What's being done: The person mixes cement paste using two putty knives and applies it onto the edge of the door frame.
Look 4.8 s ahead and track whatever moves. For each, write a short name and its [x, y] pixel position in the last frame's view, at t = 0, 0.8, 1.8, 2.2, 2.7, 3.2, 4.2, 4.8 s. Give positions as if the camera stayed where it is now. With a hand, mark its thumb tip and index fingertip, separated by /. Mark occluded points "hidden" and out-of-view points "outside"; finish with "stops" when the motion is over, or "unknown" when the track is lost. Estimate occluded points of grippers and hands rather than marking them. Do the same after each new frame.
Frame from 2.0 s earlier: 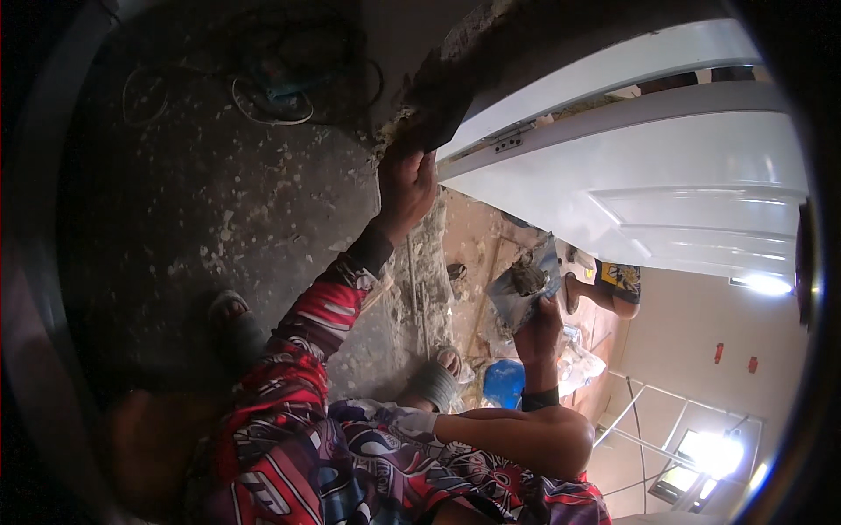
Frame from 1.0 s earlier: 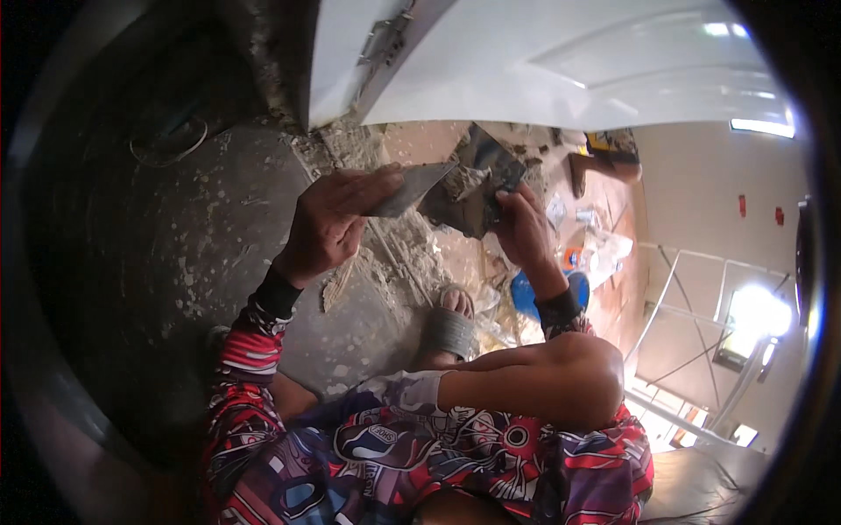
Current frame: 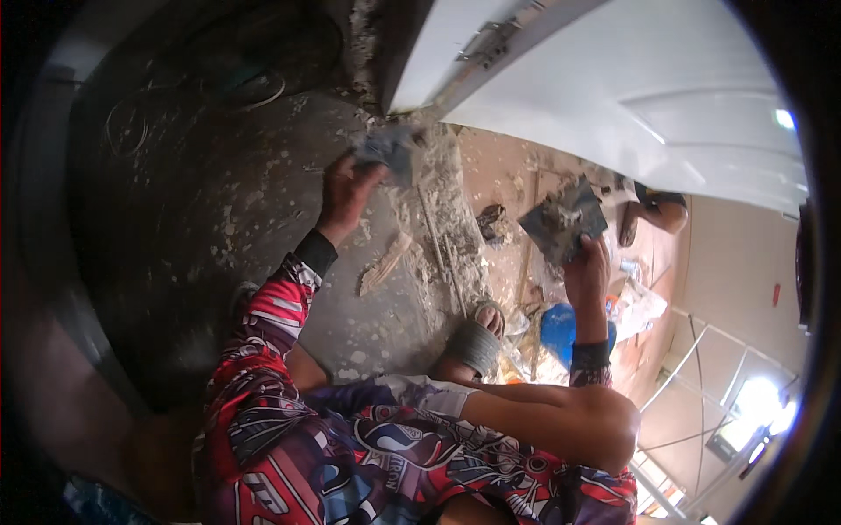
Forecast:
metal putty knife blade: [390, 151] [382, 88] [368, 82] [375, 108] [465, 201] [478, 222] [365, 121] [376, 95]
wide putty knife blade loaded with cement: [564, 220] [552, 230] [545, 226] [543, 227] [521, 207] [536, 207] [552, 212] [552, 213]
left hand: [377, 163]/[383, 154] [383, 115]/[378, 85] [376, 98]/[375, 91] [382, 121]/[385, 109] [425, 196]/[460, 181] [452, 228]/[491, 224] [374, 127]/[368, 132] [390, 111]/[387, 114]
right hand: [581, 237]/[578, 227] [575, 246]/[571, 228] [569, 243]/[568, 224] [566, 246]/[563, 228] [548, 220]/[542, 208] [556, 220]/[547, 211] [573, 231]/[571, 212] [572, 233]/[570, 212]

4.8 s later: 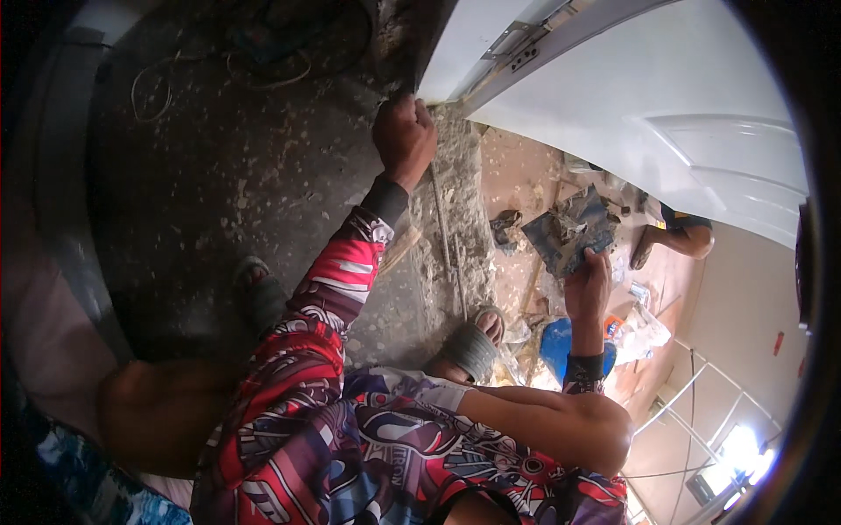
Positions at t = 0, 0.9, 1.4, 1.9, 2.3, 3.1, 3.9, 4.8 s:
metal putty knife blade: [407, 87] [394, 76] [406, 79] [393, 82] [395, 85] [406, 114] [472, 213] [456, 171]
wide putty knife blade loaded with cement: [570, 230] [570, 235] [570, 236] [571, 236] [573, 238] [555, 219] [507, 229] [567, 240]
left hand: [420, 104]/[417, 106] [392, 97]/[388, 104] [408, 100]/[407, 104] [387, 102]/[385, 108] [390, 99]/[388, 105] [404, 124]/[404, 117] [455, 222]/[485, 189] [435, 191]/[444, 179]
right hand: [587, 253]/[589, 232] [591, 257]/[589, 244] [589, 257]/[589, 239] [592, 257]/[592, 237] [594, 260]/[592, 237] [579, 239]/[575, 216] [527, 230]/[509, 204] [587, 264]/[587, 227]

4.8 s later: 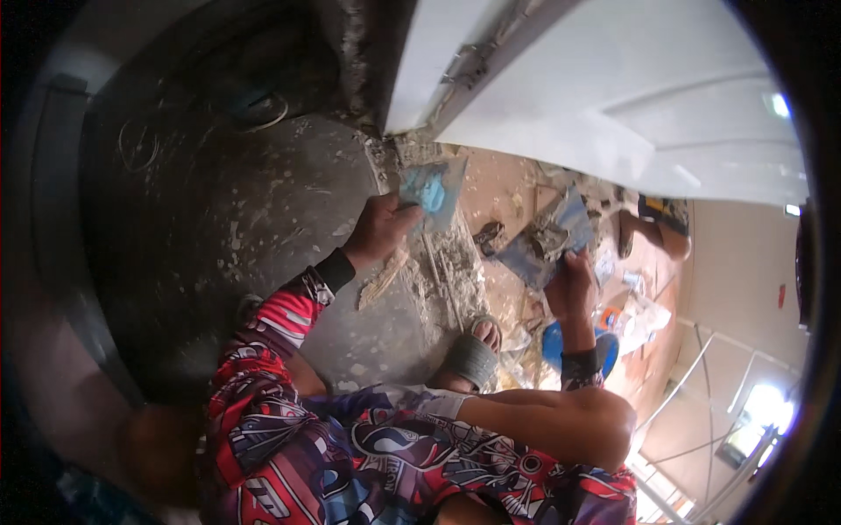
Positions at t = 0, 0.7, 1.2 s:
metal putty knife blade: [432, 193] [388, 154] [391, 148]
wide putty knife blade loaded with cement: [545, 240] [558, 250] [561, 254]
left hand: [415, 214]/[423, 202] [374, 154]/[383, 145] [379, 149]/[391, 131]
right hand: [567, 259]/[563, 224] [582, 266]/[574, 229] [583, 270]/[575, 234]

